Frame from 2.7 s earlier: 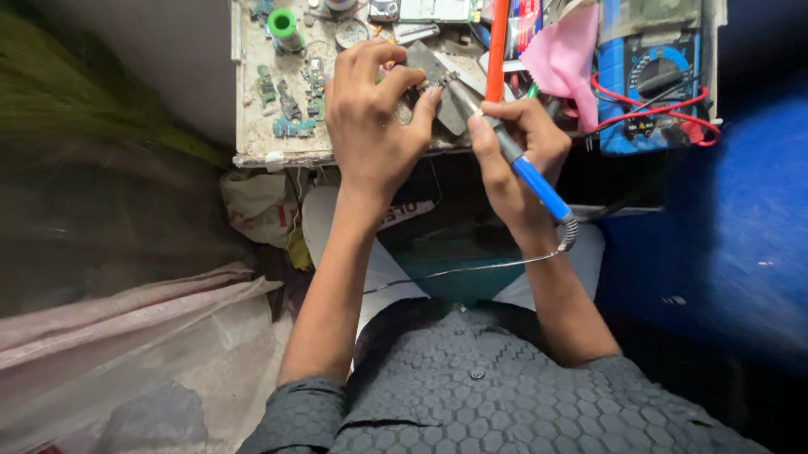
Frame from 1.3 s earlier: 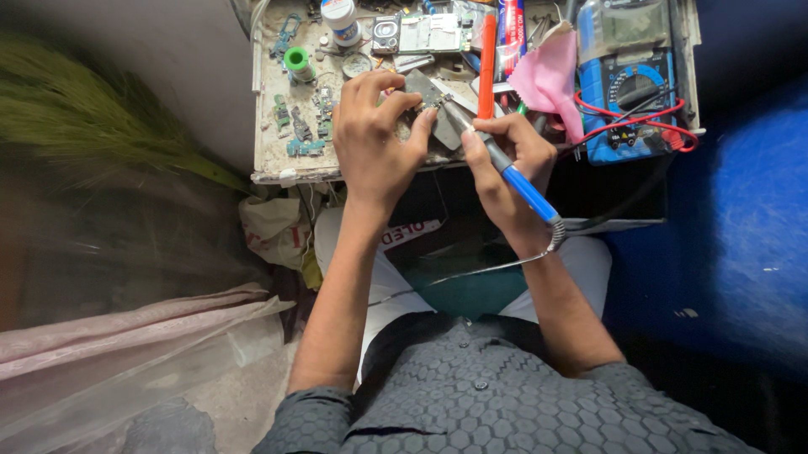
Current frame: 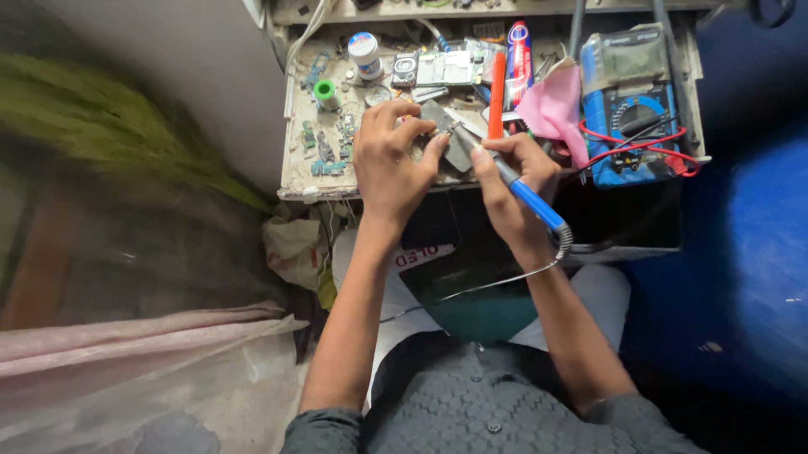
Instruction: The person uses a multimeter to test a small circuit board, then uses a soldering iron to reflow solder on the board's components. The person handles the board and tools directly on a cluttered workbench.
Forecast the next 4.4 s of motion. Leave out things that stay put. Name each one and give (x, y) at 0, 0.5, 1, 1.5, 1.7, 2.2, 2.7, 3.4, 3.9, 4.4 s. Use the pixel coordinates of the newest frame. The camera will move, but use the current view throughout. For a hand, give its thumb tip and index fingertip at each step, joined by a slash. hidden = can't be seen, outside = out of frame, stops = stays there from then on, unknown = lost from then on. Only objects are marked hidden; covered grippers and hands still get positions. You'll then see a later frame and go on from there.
blue-handled soldering iron: (508, 174) (510, 173) (510, 173) (508, 176) (510, 175) (511, 186) (517, 199) (517, 205) (521, 204) (527, 209)
left hand: (443, 140)/(429, 132) (445, 139)/(432, 130) (446, 138)/(432, 128) (445, 140)/(432, 130) (446, 143)/(435, 131) (448, 144)/(437, 131) (448, 144)/(437, 128) (450, 155)/(440, 137) stops
right hand: (478, 153)/(485, 151) (483, 152)/(488, 150) (485, 154)/(491, 151) (483, 157)/(488, 155) (485, 157)/(489, 155) (484, 163)/(491, 162) (491, 176)/(498, 172) (499, 192)/(508, 182) (502, 186)/(512, 184) (503, 186)/(510, 185)

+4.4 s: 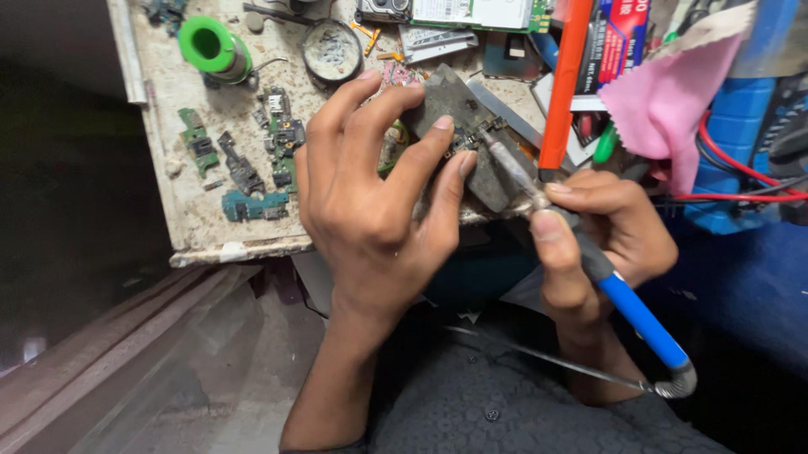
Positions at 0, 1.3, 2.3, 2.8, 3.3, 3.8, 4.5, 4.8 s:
blue-handled soldering iron: (590, 259) (589, 261) (602, 260) (595, 262) (589, 260) (595, 258) (594, 257) (601, 236)
left hand: (458, 164)/(444, 133) (480, 193)/(459, 168) (479, 195)/(460, 166) (478, 190)/(460, 167) (478, 190)/(460, 167) (480, 191)/(462, 166) (474, 182)/(455, 153) (471, 170)/(450, 140)
right hand: (548, 211)/(557, 201) (549, 215)/(553, 206) (554, 226)/(558, 217) (551, 229)/(555, 220) (547, 228)/(551, 216) (553, 226)/(558, 217) (550, 220)/(556, 211) (555, 197)/(562, 189)

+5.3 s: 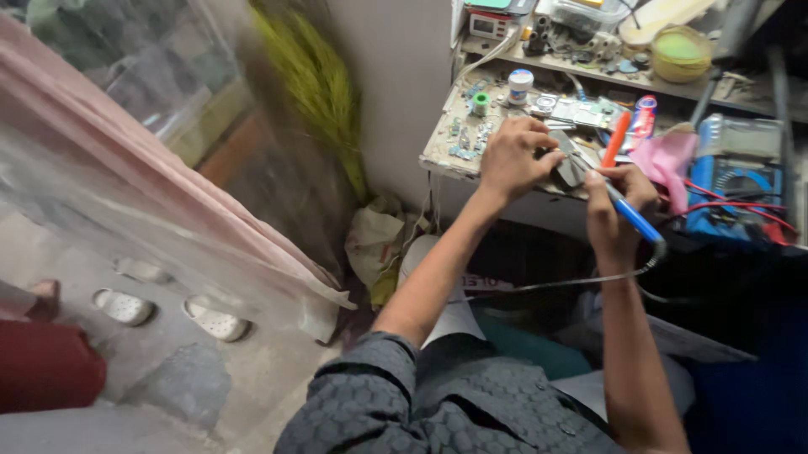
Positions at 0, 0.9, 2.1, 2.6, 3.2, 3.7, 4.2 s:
blue-handled soldering iron: (614, 197) (615, 206) (605, 222) stops
left hand: (560, 158)/(555, 148) (565, 166)/(557, 158) (568, 176)/(562, 164) stops
right hand: (594, 173)/(599, 177) (598, 186)/(603, 188) (589, 197)/(597, 196) stops

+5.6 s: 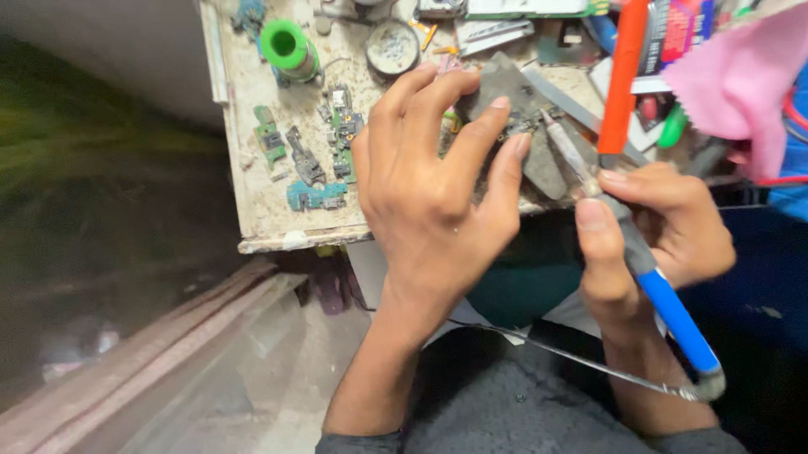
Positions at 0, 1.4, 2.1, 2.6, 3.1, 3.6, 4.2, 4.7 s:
blue-handled soldering iron: (635, 250) (639, 262) (661, 254) (659, 258) (656, 268) (654, 269) (650, 259) (653, 268)
left hand: (514, 149)/(502, 114) (527, 160)/(515, 130) (545, 173)/(530, 147) stops
right hand: (594, 202)/(613, 187) (601, 213)/(609, 203) (621, 206)/(624, 196) (619, 209)/(624, 196) (618, 218)/(626, 207) (618, 220)/(625, 206) (617, 211)/(621, 201) (620, 220)/(626, 206)

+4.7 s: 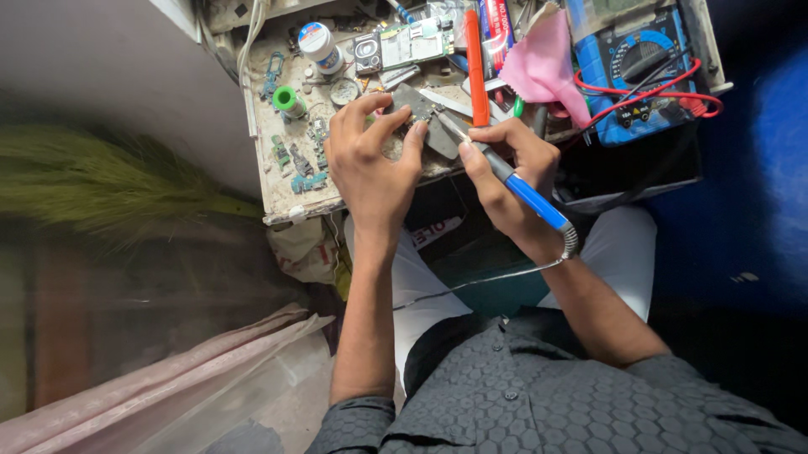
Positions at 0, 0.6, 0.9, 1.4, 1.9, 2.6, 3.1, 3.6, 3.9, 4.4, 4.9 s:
blue-handled soldering iron: (501, 170) (502, 165) (502, 167) (499, 166) (501, 165) (500, 165) (499, 168) (496, 169) (491, 167) (484, 176) (489, 167)
right hand: (466, 143)/(474, 137) (467, 139)/(474, 136) (466, 141)/(474, 135) (466, 139)/(475, 132) (467, 139)/(474, 133) (464, 140)/(471, 133) (465, 143)/(481, 136) (457, 151)/(474, 140) (447, 157)/(469, 136) (452, 173)/(459, 142) (463, 157)/(483, 145)

